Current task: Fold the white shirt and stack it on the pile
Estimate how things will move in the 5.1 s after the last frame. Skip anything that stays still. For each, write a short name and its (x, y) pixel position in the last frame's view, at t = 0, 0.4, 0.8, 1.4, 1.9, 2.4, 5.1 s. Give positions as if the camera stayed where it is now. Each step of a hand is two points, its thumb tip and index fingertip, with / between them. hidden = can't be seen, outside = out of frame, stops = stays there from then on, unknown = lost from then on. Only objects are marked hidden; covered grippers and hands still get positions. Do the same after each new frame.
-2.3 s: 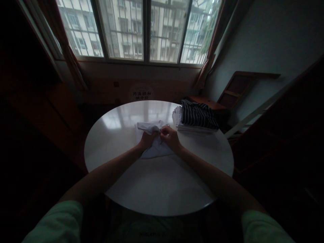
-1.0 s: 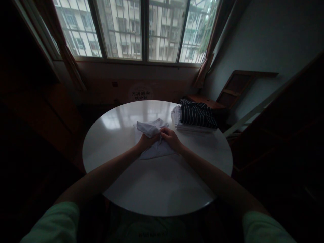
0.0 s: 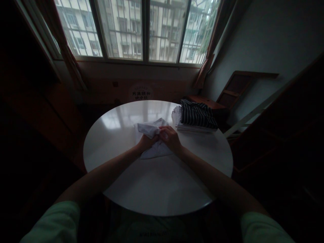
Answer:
white shirt: (154, 140) (155, 140) (155, 141) (155, 141) (155, 141) (155, 141) (149, 128)
left hand: (159, 137)/(159, 133) (160, 136)/(160, 134) (160, 135)/(158, 134) (159, 135)/(157, 133) (159, 136)/(158, 133) (159, 136)/(157, 134) (158, 133)/(153, 127)

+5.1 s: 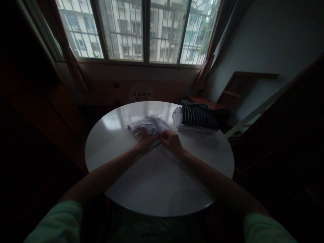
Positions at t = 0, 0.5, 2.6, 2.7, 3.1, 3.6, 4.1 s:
white shirt: (150, 128) (150, 128) (149, 128) (149, 127) (150, 126) (151, 121) (154, 117)
right hand: (162, 137)/(162, 138) (161, 136)/(161, 136) (164, 136)/(163, 136) (164, 136)/(163, 135) (167, 133)/(167, 133) (171, 126)/(172, 124) (172, 118)/(173, 118)

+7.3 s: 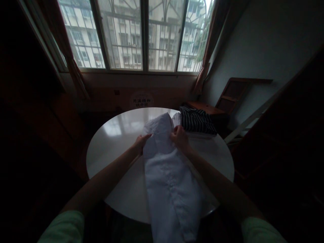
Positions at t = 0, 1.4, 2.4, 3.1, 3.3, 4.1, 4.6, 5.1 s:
white shirt: (167, 172) (171, 180) stops
right hand: (171, 134)/(170, 131) (159, 142)/(160, 142) (158, 142)/(160, 140) (158, 143)/(159, 142) (158, 143)/(159, 142) (159, 143)/(159, 143) (159, 142)/(159, 143) (160, 141)/(161, 141)

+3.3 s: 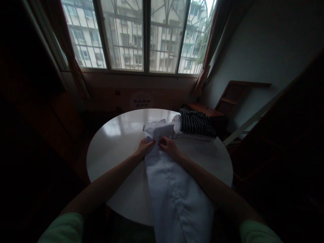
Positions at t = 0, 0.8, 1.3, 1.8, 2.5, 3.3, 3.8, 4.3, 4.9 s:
white shirt: (171, 180) (171, 179) (171, 180) (171, 180) (170, 181) (165, 177) (159, 173) (159, 173) (160, 170)
left hand: (157, 142)/(155, 140) (157, 142)/(155, 140) (158, 142)/(156, 140) (158, 143)/(157, 142) (158, 142)/(157, 141) (152, 142)/(151, 140) (148, 137)/(145, 129) (158, 148)/(156, 147) (157, 148)/(158, 148)
right hand: (159, 144)/(159, 143) (159, 145)/(159, 145) (159, 144)/(160, 145) (160, 143)/(162, 143) (161, 141)/(163, 142) (163, 137)/(166, 138) (156, 150)/(157, 152) (157, 145)/(159, 148) (157, 146)/(159, 147)

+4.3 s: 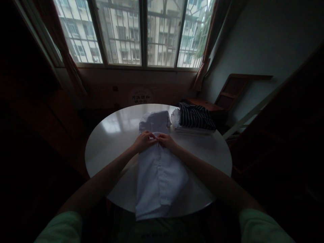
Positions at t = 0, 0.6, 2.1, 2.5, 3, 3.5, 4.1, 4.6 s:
white shirt: (158, 165) (159, 163) (159, 160) (152, 152) (153, 151) (155, 144) stops
left hand: (157, 141)/(156, 140) (156, 141)/(157, 142) (154, 139)/(154, 139) (146, 131)/(147, 132) (148, 132)/(151, 129) (155, 141)/(155, 139) (154, 141)/(156, 142) (156, 141)/(156, 143)
right hand: (156, 139)/(158, 141) (156, 139)/(158, 140) (160, 138)/(162, 139) (152, 146)/(152, 146) (154, 154)/(156, 150) (156, 139)/(159, 137) stops

